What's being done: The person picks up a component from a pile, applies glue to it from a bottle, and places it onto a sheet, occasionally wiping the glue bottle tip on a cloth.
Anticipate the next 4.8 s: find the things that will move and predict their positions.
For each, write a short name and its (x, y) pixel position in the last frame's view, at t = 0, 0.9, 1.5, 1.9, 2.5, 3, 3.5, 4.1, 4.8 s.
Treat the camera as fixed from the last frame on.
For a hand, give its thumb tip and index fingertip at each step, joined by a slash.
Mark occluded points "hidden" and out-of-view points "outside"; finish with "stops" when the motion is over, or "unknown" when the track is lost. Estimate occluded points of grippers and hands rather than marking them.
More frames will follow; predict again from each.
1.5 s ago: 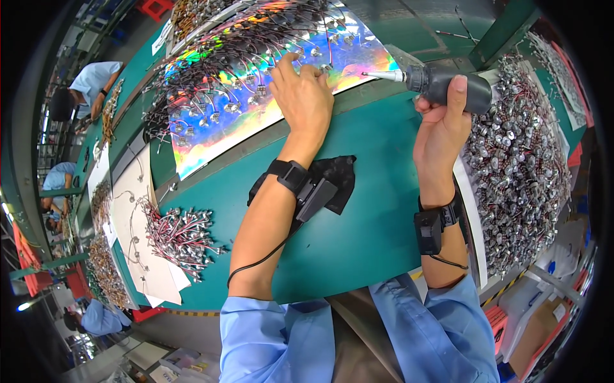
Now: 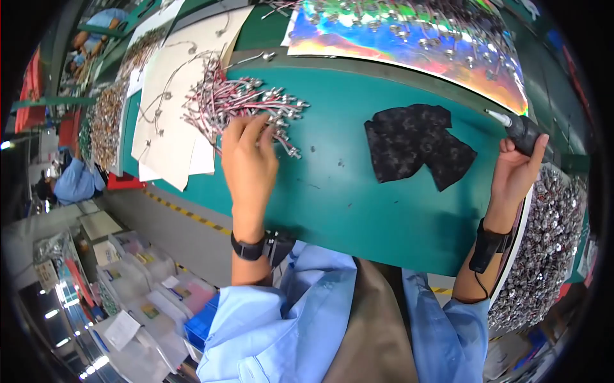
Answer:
dark glue bottle with white nozzle: (523, 133) (516, 133) (504, 139) (494, 162) (489, 165) (490, 166) (490, 164) (489, 162) (559, 167)
metal component with red and white wires: hidden (174, 106) (359, 116) (367, 106) (371, 112) (376, 113) (377, 116) (378, 116) (406, 83)
left hand: (270, 131)/(266, 119) (171, 112)/(160, 94) (354, 144)/(354, 129) (381, 154)/(379, 138) (389, 159)/(387, 143) (387, 160)/(387, 142) (387, 159)/(386, 141) (386, 159)/(385, 141) (410, 109)/(408, 86)
right hand: (544, 139)/(530, 126) (539, 137)/(523, 121) (531, 146)/(510, 121) (517, 183)/(508, 132) (500, 195)/(506, 135) (501, 194)/(508, 134) unknown

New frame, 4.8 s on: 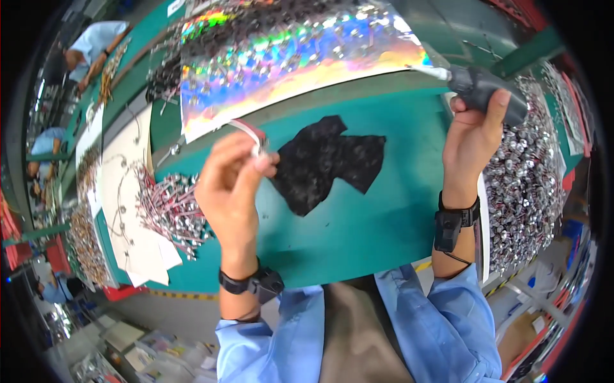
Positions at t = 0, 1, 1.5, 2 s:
dark glue bottle with white nozzle: (480, 91) (514, 103) (417, 93) (358, 126)
black cloth: (324, 161) (324, 161) (324, 161) (329, 173)
left hand: (268, 155)/(255, 136) (348, 48)/(341, 39) (271, 177)/(265, 173) (289, 164)/(296, 169)
right hand: (508, 99)/(489, 82) (530, 109)/(515, 99) (448, 85)/(427, 78) (363, 114)/(359, 115)

